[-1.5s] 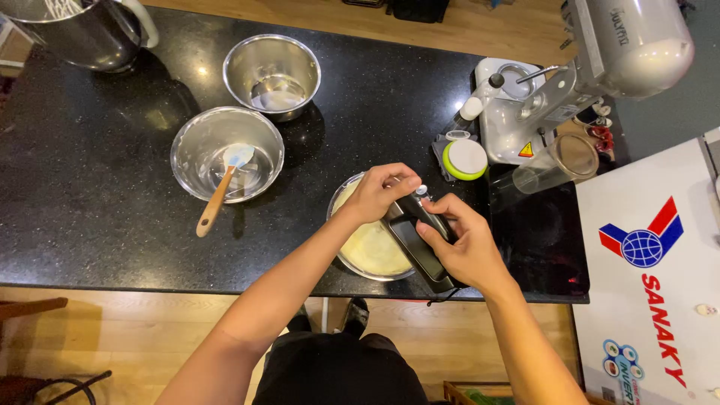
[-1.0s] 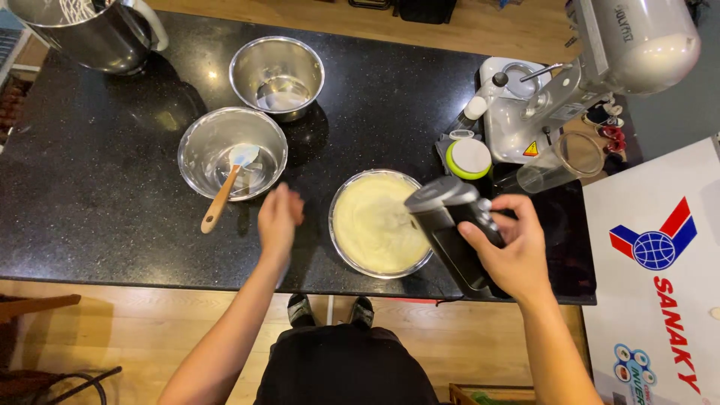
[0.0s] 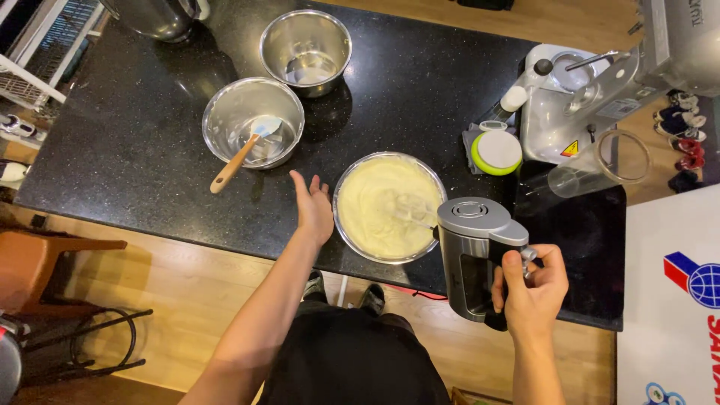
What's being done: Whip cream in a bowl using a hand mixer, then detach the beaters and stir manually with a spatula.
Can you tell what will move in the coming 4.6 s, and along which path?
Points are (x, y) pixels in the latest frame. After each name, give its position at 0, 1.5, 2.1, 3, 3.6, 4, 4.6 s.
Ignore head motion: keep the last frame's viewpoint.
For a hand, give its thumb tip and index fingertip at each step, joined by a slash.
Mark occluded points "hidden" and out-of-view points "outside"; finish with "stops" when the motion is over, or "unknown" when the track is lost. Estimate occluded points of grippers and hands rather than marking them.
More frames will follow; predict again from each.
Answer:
black and silver hand mixer: (478, 256) (472, 253) (351, 251) (277, 221) (360, 291) (342, 266) hidden
metal beater: (409, 211) (398, 190) (226, 162) (189, 160) (130, 133) stops
metal beater: (414, 202) (400, 179) (239, 154) (197, 151) (144, 127) stops
wide steel bowl: (253, 123) (253, 123) (265, 138) (228, 146) (211, 136) stops
left hand: (291, 174)/(320, 176) (248, 160)/(261, 169) (236, 166)/(246, 172) (216, 178)/(234, 188) (280, 264)/(280, 273) (266, 288)/(266, 293) (221, 309)/(227, 318)
right hand: (511, 252)/(521, 258) (535, 263)/(496, 278) (395, 282)/(373, 263) (304, 218)/(294, 228) (364, 284)/(380, 301) (326, 264)/(351, 256) (257, 171)/(262, 168)

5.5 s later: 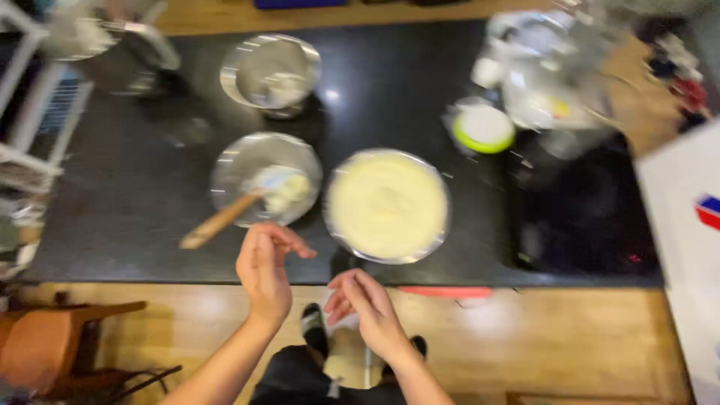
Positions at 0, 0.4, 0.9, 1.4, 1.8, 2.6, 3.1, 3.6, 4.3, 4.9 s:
metal beater: (281, 196) (281, 196) (346, 215) (340, 223) (349, 206) (385, 205) (386, 200) (471, 231) (488, 237) (484, 240)
metal beater: (296, 188) (296, 188) (357, 206) (352, 214) (366, 190) (398, 200) (397, 199) (485, 232) (505, 242) (499, 245)
blue spatula with wooden handle: (238, 208) (238, 208) (319, 226) (312, 219) (321, 223) (331, 232) stops
left hand: (255, 233)/(284, 240) (287, 245)/(287, 255) (297, 250)/(310, 264) (302, 244)/(298, 261) (291, 260)/(309, 272) (382, 253)/(391, 259) (380, 250)/(382, 251) (383, 267)/(390, 276) (362, 270)/(371, 288) (359, 271)/(365, 285)
right hand: (348, 275)/(331, 284) (373, 232)/(357, 250) (368, 230)/(359, 241) (386, 245)/(381, 256) (398, 254)/(389, 266) (387, 263)/(378, 279) (381, 259)/(372, 272) (446, 287)/(438, 301) (449, 285)/(436, 292) (446, 282)/(434, 293)

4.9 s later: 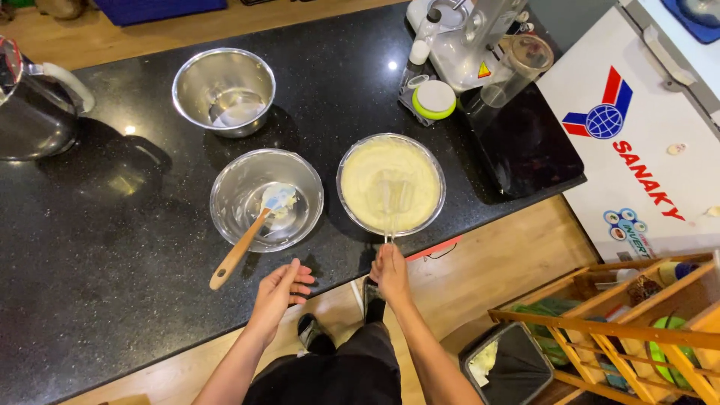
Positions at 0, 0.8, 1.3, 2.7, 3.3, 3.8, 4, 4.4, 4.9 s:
metal beater: (386, 199) (386, 198) (384, 202) (373, 200) (365, 191) (368, 198) (369, 205) (361, 200) (356, 196)
metal beater: (402, 199) (406, 197) (405, 203) (401, 201) (420, 189) (414, 194) (408, 201) stops
left hand: (295, 265)/(308, 276) (307, 264)/(317, 273) (370, 262)/(367, 252) (357, 238)/(357, 243) (358, 232)/(360, 237) (353, 236)/(356, 243) (352, 240)/(355, 250) (348, 234)/(352, 247) (340, 232)/(344, 238)
right hand: (390, 244)/(382, 259) (393, 246)/(386, 260) (391, 250)/(384, 264) (402, 246)/(400, 254) (414, 241)/(406, 259) (410, 246)/(404, 264) (408, 248)/(401, 264) (402, 249)/(394, 265) (406, 244)/(397, 254)

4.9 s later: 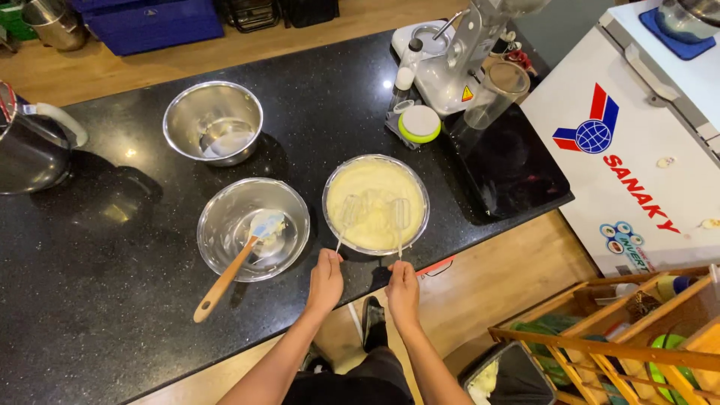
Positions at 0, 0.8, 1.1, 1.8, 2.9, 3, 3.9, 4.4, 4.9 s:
metal beater: (348, 215) (354, 218) (356, 215) (355, 211) (358, 211) (362, 217) (326, 213) (250, 229) (250, 241)
metal beater: (401, 218) (396, 222) (396, 218) (391, 211) (398, 214) (400, 217) (370, 206) (270, 213) (273, 218)
left hand: (332, 252)/(337, 257) (332, 255)/(334, 267) (336, 253)/(338, 264) (335, 252)/(338, 263) (336, 252)/(340, 265) (336, 255)/(337, 266) (312, 261)/(322, 273) (235, 263)/(251, 273) (178, 269)/(181, 282)
right hand: (399, 262)/(391, 272) (404, 268)/(395, 283) (402, 263)/(395, 280) (398, 258)/(391, 275) (403, 262)/(395, 278) (398, 263)/(393, 280) (374, 257)/(368, 277) (282, 227)/(276, 251) (228, 283)/(226, 309)

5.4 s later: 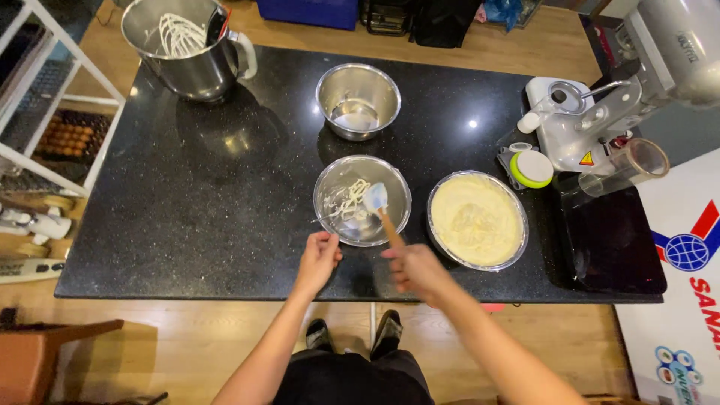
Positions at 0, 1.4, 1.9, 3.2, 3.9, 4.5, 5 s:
blue spatula with wooden handle: (388, 225) (385, 219) (497, 183) (614, 267) (570, 300) (542, 320) (565, 296)
steel bowl of whipped cream: (477, 220) (477, 220) (477, 220) (507, 219) stops
left hand: (335, 237)/(332, 238) (310, 217)/(310, 203) (304, 232)/(312, 234) (420, 202)/(440, 222) (418, 207)/(444, 224) (420, 207)/(443, 225) (428, 189)/(441, 214)
right hand: (395, 257)/(385, 258) (427, 218)/(422, 232) (547, 225)/(543, 230) (644, 291)/(639, 277) (579, 339)/(585, 353) (545, 355)/(551, 366) (567, 335)/(576, 345)

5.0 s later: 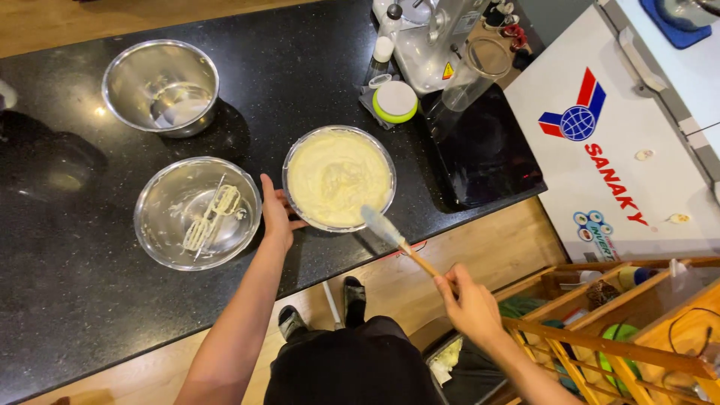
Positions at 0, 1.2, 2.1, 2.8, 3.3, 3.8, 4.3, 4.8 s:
blue spatula with wooden handle: (407, 250) (431, 212) (386, 225) (432, 258) (419, 258) (429, 221) (389, 234) (445, 238)
steel bowl of whipped cream: (339, 179) (353, 174) (352, 173) (351, 175) (349, 174) (347, 176) (354, 172) (354, 172)
left hand: (262, 177)/(297, 194) (269, 148)/(306, 169) (263, 226)/(294, 234) (272, 164)/(299, 180) (270, 165)/(297, 180) (268, 161)/(298, 179) (302, 234)/(347, 225) (266, 182)/(295, 194)
right hand: (436, 278)/(450, 282) (453, 241)/(463, 247) (421, 241)/(432, 240) (452, 292)/(459, 302) (440, 290)/(450, 301) (454, 254)/(466, 264) (416, 260)/(429, 263) (496, 256)/(502, 242)

